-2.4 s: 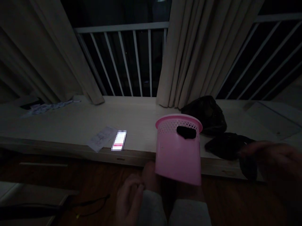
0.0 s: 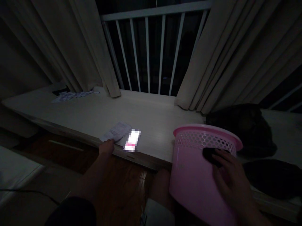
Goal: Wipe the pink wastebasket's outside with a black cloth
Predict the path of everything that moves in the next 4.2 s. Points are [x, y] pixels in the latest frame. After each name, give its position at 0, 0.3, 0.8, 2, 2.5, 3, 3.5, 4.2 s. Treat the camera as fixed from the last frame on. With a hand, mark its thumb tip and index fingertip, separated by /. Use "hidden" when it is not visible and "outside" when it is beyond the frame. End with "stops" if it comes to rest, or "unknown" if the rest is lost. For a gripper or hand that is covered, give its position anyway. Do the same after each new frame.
pink plastic wastebasket: [202, 171] [201, 173] [204, 173] [199, 179] [201, 181] [201, 182] [199, 182] [196, 181]
small black cloth: [214, 156] [211, 155] [214, 156] [227, 181] [221, 181] [224, 181] [216, 181] [210, 176]
white printed paper: [116, 132] [125, 123] [137, 133] [140, 133] stops
left hand: [111, 144]/[114, 142] [126, 135]/[126, 133] [128, 136]/[130, 134] [227, 139]/[198, 132] [235, 142]/[204, 134] [239, 143]/[205, 135] [231, 142]/[199, 134] [228, 141]/[198, 134]
right hand: [215, 167]/[211, 156] [211, 165]/[207, 154] [213, 166]/[209, 155] [221, 179]/[219, 177] [213, 177]/[212, 179] [214, 176]/[213, 176] [209, 189]/[208, 183] [202, 186]/[204, 175]

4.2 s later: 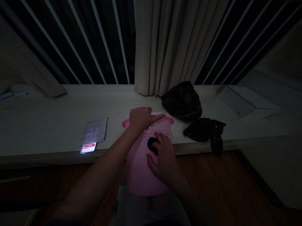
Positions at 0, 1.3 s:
right hand: [150, 155]/[150, 146] [148, 155]/[146, 142]

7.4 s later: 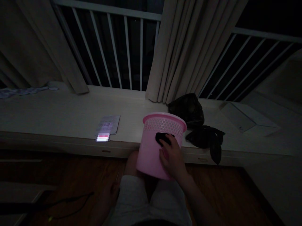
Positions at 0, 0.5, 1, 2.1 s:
pink plastic wastebasket: [160, 146] [162, 145] [163, 138] [167, 133]
small black cloth: [162, 139] [164, 138] [169, 132] [179, 130]
left hand: [117, 184]/[118, 184] [130, 165]/[133, 165] [155, 154]/[148, 139] [169, 151]/[165, 135]
right hand: [161, 151]/[158, 141] [164, 149]/[161, 140] [170, 144]/[167, 134] [179, 140]/[179, 131]

